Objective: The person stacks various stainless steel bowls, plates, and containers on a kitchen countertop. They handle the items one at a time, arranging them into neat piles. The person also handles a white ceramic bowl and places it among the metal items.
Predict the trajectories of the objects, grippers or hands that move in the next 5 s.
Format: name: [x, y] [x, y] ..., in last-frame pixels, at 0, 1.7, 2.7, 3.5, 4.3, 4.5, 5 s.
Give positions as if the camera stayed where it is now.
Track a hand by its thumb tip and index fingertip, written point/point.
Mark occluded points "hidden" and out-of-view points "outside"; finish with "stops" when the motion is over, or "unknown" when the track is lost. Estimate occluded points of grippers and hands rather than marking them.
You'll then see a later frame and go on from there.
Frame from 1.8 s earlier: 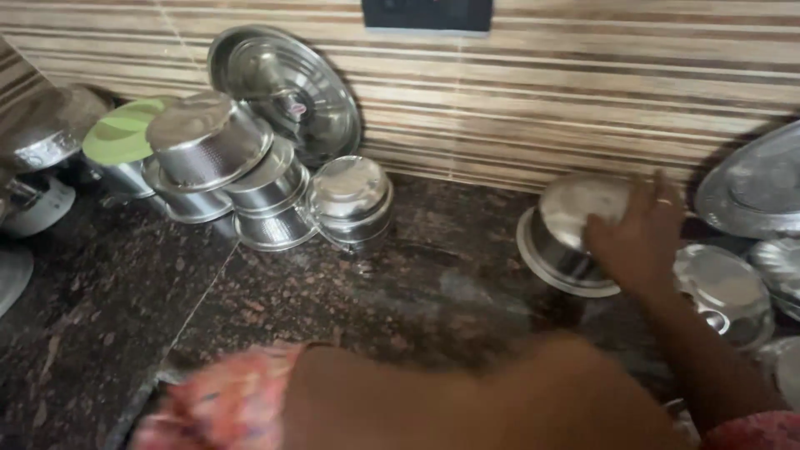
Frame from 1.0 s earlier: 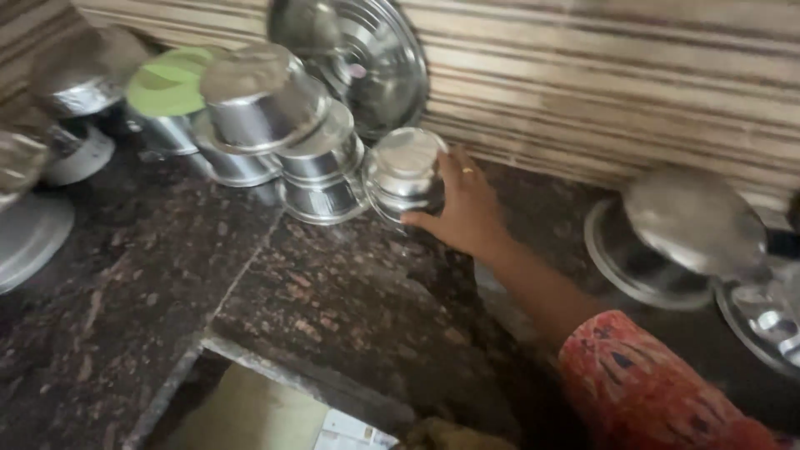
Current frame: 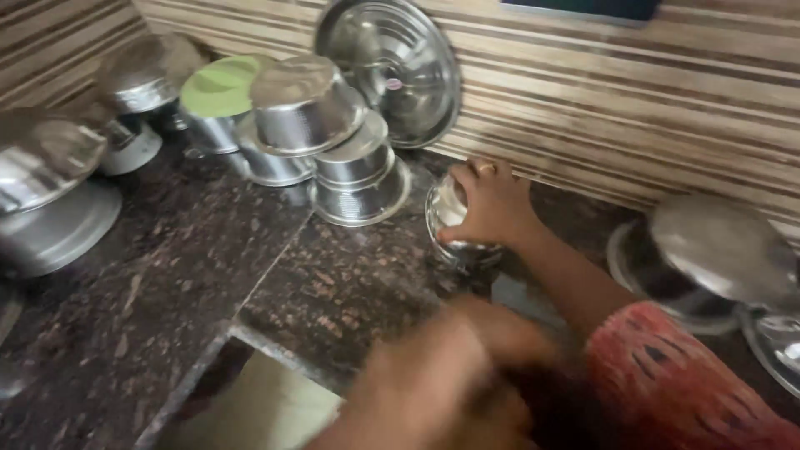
small steel pail with wire handle: [465, 222] hidden [762, 371] stops
large ribbed steel pot: [306, 105] [306, 105] [420, 167] [497, 265] [664, 325] [751, 360] outside
smooth flat-bottomed steel container: [355, 153] [355, 153] [422, 229] [609, 395] outside outside outside
left hand: [516, 405]/[540, 350] [268, 130]/[252, 153] [345, 165]/[358, 175] [398, 261]/[410, 253] [536, 315]/[551, 304] [584, 385]/[587, 335] [623, 411]/[619, 350]
right hand: [443, 240]/[453, 169] [685, 322]/[707, 276] [490, 266]/[520, 239] [623, 419]/[626, 351] outside outside outside

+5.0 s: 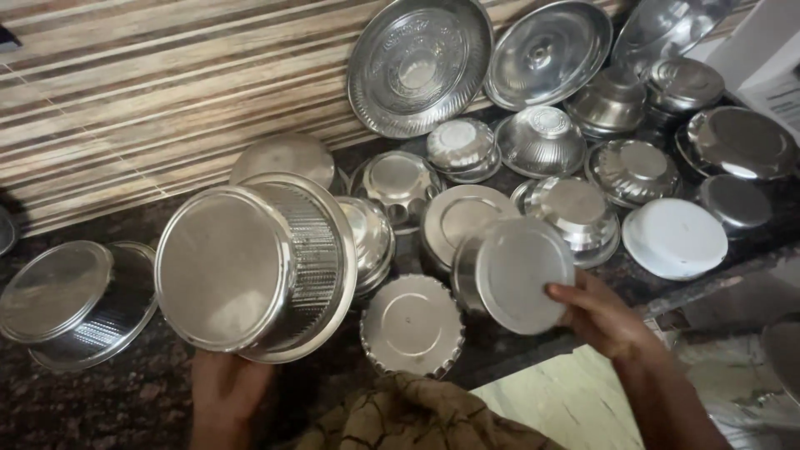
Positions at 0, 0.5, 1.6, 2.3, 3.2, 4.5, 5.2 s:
large ribbed steel pot: [254, 269] [179, 295] [193, 301] [205, 349] [261, 359] stops
smooth flat-bottomed steel container: [515, 275] [515, 242] [467, 297] stops
steel container with ringed base: [462, 225] [462, 225] [462, 225] [462, 225] [462, 225] [436, 207] [484, 291]
embossed steel plate: [419, 66] [419, 66] [419, 66] [469, 173] [436, 50] [406, 63] [406, 63]
left hand: [267, 350]/[250, 300] [176, 346]/[190, 321] [192, 344]/[207, 320] [199, 436]/[217, 410] unknown
right hand: [553, 286]/[536, 270] [568, 247]/[555, 256] [516, 196]/[541, 172] [530, 236]/[488, 168] outside [483, 178]/[478, 186] [537, 276]/[522, 289]

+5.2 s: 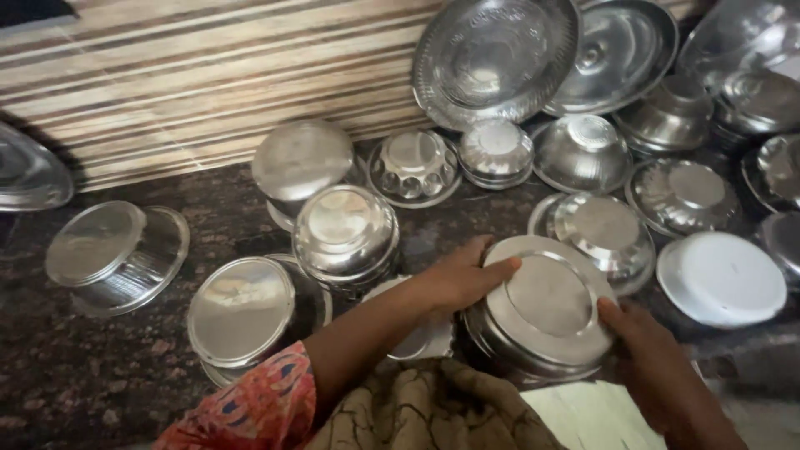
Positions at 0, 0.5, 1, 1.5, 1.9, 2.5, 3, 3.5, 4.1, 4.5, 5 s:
smooth flat-bottomed steel container: [531, 356] [517, 305] hidden hidden hidden hidden hidden hidden hidden hidden hidden
steel container with ringed base: [545, 306] [529, 267] [461, 141] [430, 147] [429, 155] [435, 156] [418, 167] [445, 162] [449, 167] [439, 149] [439, 149]
embossed steel plate: [496, 60] [496, 60] [496, 60] [496, 60] [496, 60] [557, 112] [576, 83] [486, 41] [405, 89] [411, 91] [431, 78]
small fluted steel bowl: [496, 153] [496, 153] [496, 153] [496, 153] [496, 153] [496, 153] [504, 261] [511, 260] [511, 260] [511, 260] [500, 239]
left hand: [516, 259]/[500, 244] [514, 244]/[489, 216] [450, 111]/[442, 113] [423, 114]/[407, 118] [426, 131]/[400, 126] [447, 159]/[433, 131] [481, 269]/[490, 213] [462, 207]/[463, 138] [439, 218]/[445, 142] [429, 170]/[433, 101] [403, 59]/[410, 42]
right hand: [605, 301]/[584, 311] [574, 278]/[562, 281] [510, 130]/[501, 147] [470, 136]/[470, 133] [487, 152]/[483, 123] [585, 93]/[640, 23] [618, 46]/[637, 40] outside [419, 65]/[417, 30] [504, 142]/[507, 62] [509, 285]/[497, 200]

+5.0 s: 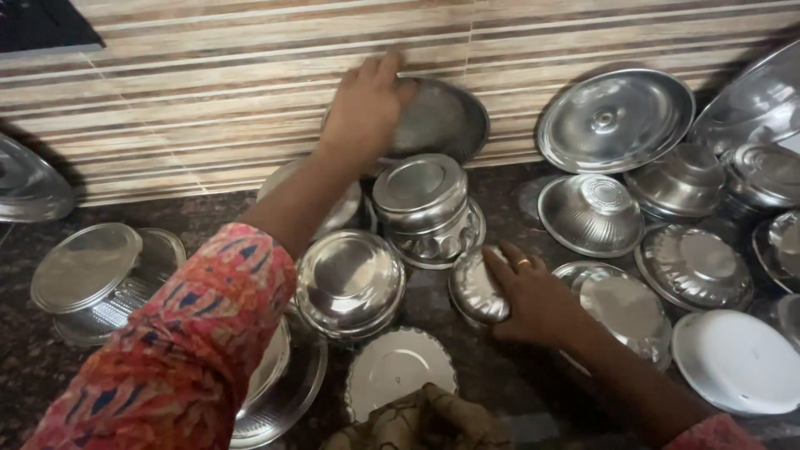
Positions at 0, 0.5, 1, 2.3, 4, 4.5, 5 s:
small fluted steel bowl: [485, 285] [507, 202] [509, 194] hidden hidden hidden hidden
wide-rimmed steel bowl: [615, 312] [615, 312] [615, 312] [524, 180] [533, 185] stops
white bowl: [738, 361] [738, 361] [738, 361] hidden [711, 275] [735, 221] [715, 237]
left hand: [396, 105]/[404, 90] [365, 98]/[388, 82] [369, 111]/[389, 98] [498, 380]/[511, 341] [405, 375]/[435, 342] unknown
right hand: [492, 334]/[485, 245] [509, 239]/[512, 191] [561, 272]/[579, 204] [509, 212]/[524, 133] [668, 294]/[747, 254] [692, 228]/[775, 198] [672, 249]/[752, 214]

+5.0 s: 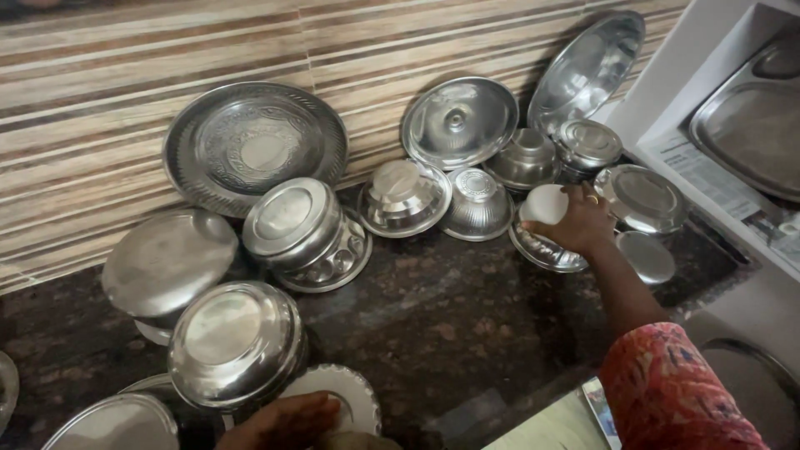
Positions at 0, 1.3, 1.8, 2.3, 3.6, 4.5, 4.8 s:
small steel pail with wire handle: [238, 347] [238, 347] [238, 347] [238, 347] [267, 305] [398, 147] [383, 152]
small round steel tin: [645, 257] [543, 188] [530, 193] stops
steel container with scalloped edge: [335, 402] [335, 402] [391, 386] [442, 272] [406, 276] stops
left hand: [286, 427]/[320, 399] [286, 448]/[304, 403] [351, 401]/[353, 367] [438, 272]/[427, 249] [220, 291]/[228, 258] [349, 113]/[367, 127] [338, 131]/[352, 140]
right hand: [527, 227]/[570, 186] [529, 212]/[541, 176] [444, 447]/[415, 338] [441, 313]/[452, 252] [302, 349]/[344, 244] [401, 185]/[435, 96] [390, 197]/[421, 103]

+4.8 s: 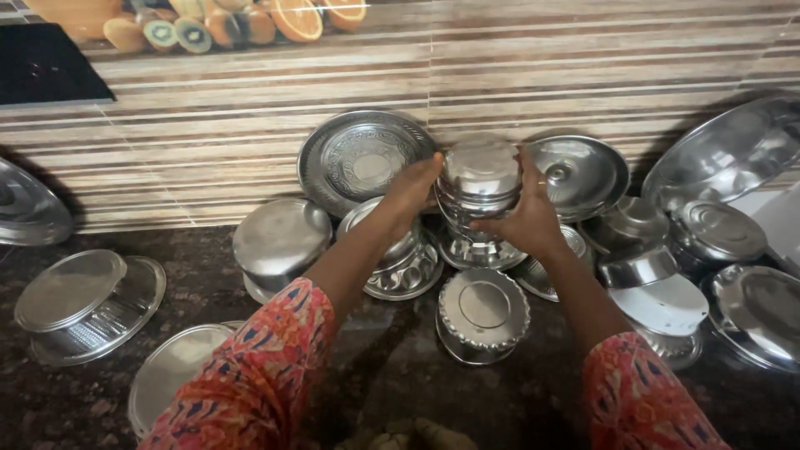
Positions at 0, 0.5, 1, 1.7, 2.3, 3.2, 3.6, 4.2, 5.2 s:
small steel pail with wire handle: [479, 185] [466, 205] stops
large ribbed steel pot: [188, 375] [188, 375] [188, 375] [217, 366] [561, 384] [645, 332] [556, 322] [239, 253] [256, 256]
left hand: [439, 157]/[452, 167] [425, 172]/[434, 172] [152, 322]/[111, 305] [178, 354]/[197, 314] [519, 358]/[521, 299] [582, 285]/[561, 250] [476, 294]/[488, 291] [196, 264]/[215, 272] [231, 284]/[235, 282]
right hand: [472, 230]/[530, 146] [474, 233]/[540, 167] [287, 382]/[294, 317] [236, 430]/[271, 309] [562, 449]/[643, 360] [685, 382]/[729, 348] [582, 395]/[632, 329] [233, 279]/[256, 208] [239, 262]/[261, 201]

